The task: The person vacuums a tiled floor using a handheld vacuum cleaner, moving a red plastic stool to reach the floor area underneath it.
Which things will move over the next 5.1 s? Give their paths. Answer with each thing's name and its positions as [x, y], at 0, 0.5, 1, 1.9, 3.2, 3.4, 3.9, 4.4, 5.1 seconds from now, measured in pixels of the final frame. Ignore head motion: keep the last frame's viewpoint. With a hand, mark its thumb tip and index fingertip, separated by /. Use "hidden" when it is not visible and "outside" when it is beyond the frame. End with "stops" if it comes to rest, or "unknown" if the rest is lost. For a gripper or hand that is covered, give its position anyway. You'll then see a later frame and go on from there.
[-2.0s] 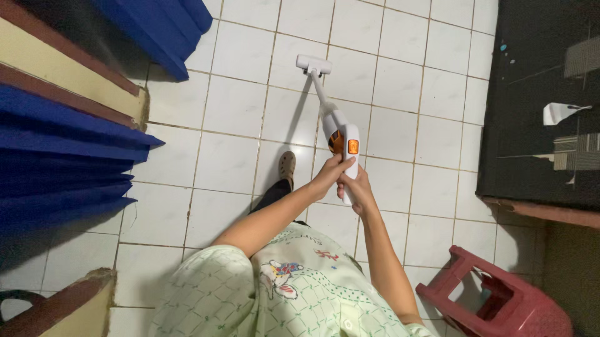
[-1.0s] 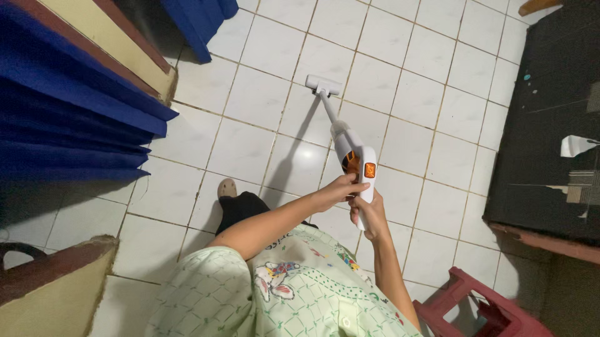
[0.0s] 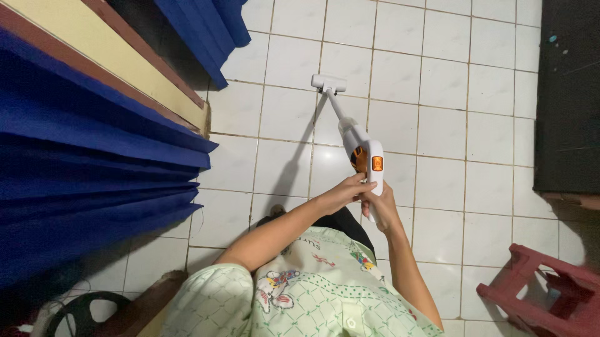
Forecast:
white and orange stick vacuum cleaner: [352, 136] [354, 74] [363, 5] [338, 32] [295, 69] [288, 32] outside [263, 12] [247, 31]
left hand: [374, 184]/[379, 181] [360, 116]/[363, 113] [356, 55]/[355, 56] [332, 84]/[328, 82] [314, 102]/[318, 92] [301, 67]/[304, 63] [267, 36]/[269, 35] [273, 46]/[280, 46] [263, 82]/[263, 82]
right hand: [363, 191]/[363, 186] [360, 126]/[362, 122] [371, 56]/[372, 50] [337, 83]/[338, 77] [314, 121]/[315, 114] [307, 85]/[307, 78] [283, 34]/[284, 27] [289, 69]/[286, 59] [267, 82]/[267, 72]

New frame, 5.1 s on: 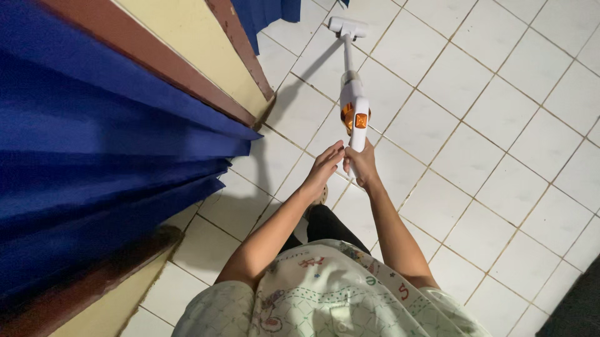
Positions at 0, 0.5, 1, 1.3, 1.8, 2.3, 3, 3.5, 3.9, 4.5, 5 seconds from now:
white and orange stick vacuum cleaner: [352, 92] [315, 167] [291, 231] [282, 267] [277, 333] [281, 292] [284, 286] [290, 281] outside outside [222, 335]
left hand: [340, 152]/[340, 143] [322, 219]/[328, 208] [306, 283]/[310, 270] [296, 317]/[300, 302] outside outside outside outside/[300, 329] outside outside outside
right hand: [344, 150]/[349, 137] [312, 220]/[314, 213] [289, 281]/[294, 273] [280, 318]/[286, 305] outside outside/[284, 336] outside [274, 335]/[285, 327] outside outside outside

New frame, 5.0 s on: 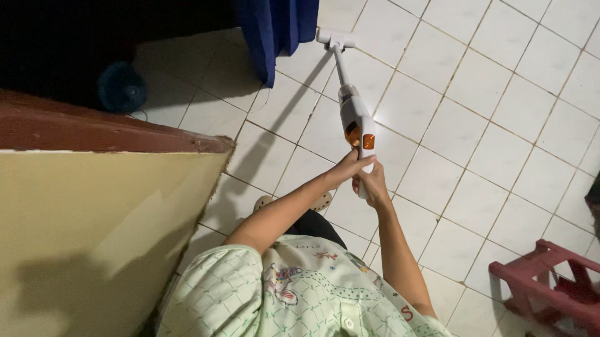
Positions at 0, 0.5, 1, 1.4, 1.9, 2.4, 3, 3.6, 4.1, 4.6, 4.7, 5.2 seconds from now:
white and orange stick vacuum cleaner: [352, 109] [309, 150] [310, 173] [316, 165] [337, 204] [383, 144] [437, 72] [422, 112] [381, 204] [392, 201] [401, 190] [451, 225]
left hand: [374, 158]/[370, 157] [332, 206]/[336, 200] [331, 229]/[333, 225] [328, 217]/[332, 214] [347, 267]/[348, 266] [387, 199]/[383, 192] [410, 130]/[410, 122] [391, 167]/[392, 160] [378, 261]/[377, 257] [392, 254]/[386, 250] [400, 243]/[397, 237] [468, 284]/[461, 278]
right hand: [353, 166]/[357, 167] [316, 222]/[319, 214] [310, 244]/[316, 236] [309, 225]/[317, 217] [325, 272]/[331, 267] [369, 202]/[372, 200] [419, 121]/[424, 118] [404, 161]/[408, 159] [364, 266]/[369, 261] [372, 254]/[376, 249] [383, 242]/[387, 236] [448, 293]/[448, 285]

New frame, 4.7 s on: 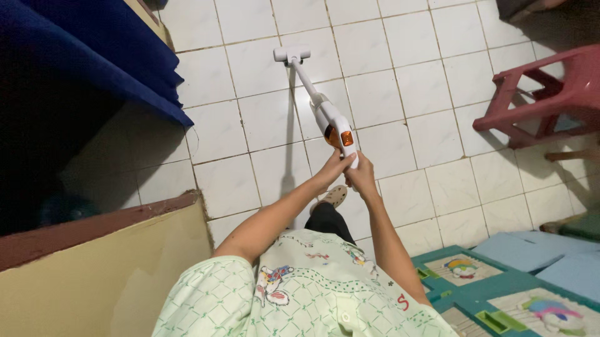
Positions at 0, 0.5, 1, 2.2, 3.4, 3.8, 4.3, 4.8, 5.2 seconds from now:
white and orange stick vacuum cleaner: [324, 113] [383, 109] [367, 54] [383, 35] [416, 22] outside outside outside [464, 57]
left hand: [355, 154]/[353, 153] [430, 143]/[427, 145] [403, 83]/[396, 88] [419, 64]/[414, 74] [446, 54]/[439, 61] [453, 29]/[440, 37] [464, 20]/[453, 30] [474, 21]/[461, 37] [502, 89]/[490, 98]
right hand: [345, 166]/[345, 158] [421, 163]/[419, 157] [389, 106]/[392, 99] [401, 86]/[406, 80] [432, 70]/[433, 68] [436, 46]/[438, 45] [452, 32]/[452, 32] [455, 42]/[457, 44] [489, 105]/[489, 103]

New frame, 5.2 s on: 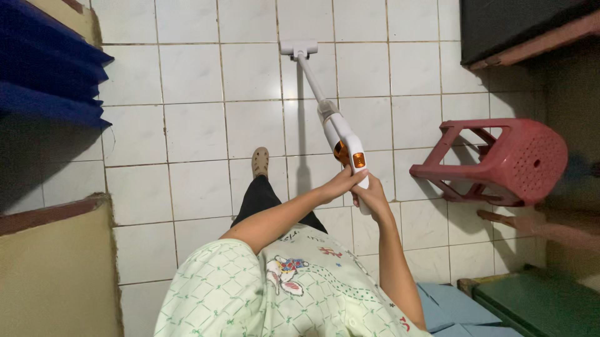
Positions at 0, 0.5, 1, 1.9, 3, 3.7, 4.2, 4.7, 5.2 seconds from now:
white and orange stick vacuum cleaner: [336, 126] [362, 179] [361, 171] [385, 130] [390, 31] [429, 172] [440, 170] [449, 81] [460, 25]
left hand: [365, 171]/[363, 173] [400, 225]/[400, 226] [397, 212]/[394, 211] [414, 175]/[410, 181] [420, 67]/[412, 74] [474, 226]/[464, 225] [465, 217]/[459, 205] [467, 118]/[464, 109] [464, 69]/[454, 65]
right hand: [350, 185]/[353, 182] [386, 239]/[388, 237] [380, 227]/[386, 216] [396, 193]/[396, 185] [390, 90]/[394, 90] [439, 236]/[441, 234] [444, 234]/[445, 230] [448, 139]/[449, 137] [458, 78]/[459, 78]

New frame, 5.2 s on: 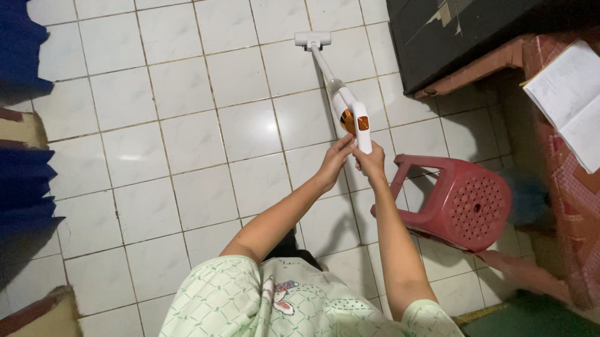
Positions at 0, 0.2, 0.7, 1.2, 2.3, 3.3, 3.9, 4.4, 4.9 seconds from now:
white and orange stick vacuum cleaner: [342, 100] [353, 123] [400, 227] [413, 241] [404, 73] [405, 164] [387, 233] [406, 204] [442, 144]
left hand: [351, 146]/[350, 136] [367, 167]/[360, 157] [434, 282]/[433, 265] [439, 288]/[441, 278] [414, 107]/[412, 106] [407, 205]/[410, 203] [384, 280]/[387, 279] [393, 236]/[393, 237] [410, 153]/[411, 155]
right hand: [354, 150]/[357, 149] [367, 172]/[368, 171] [428, 291]/[428, 285] [433, 304]/[434, 297] [405, 130]/[408, 128] [396, 223]/[399, 221] [365, 294]/[368, 293] [368, 249]/[371, 250] [397, 174]/[402, 177]

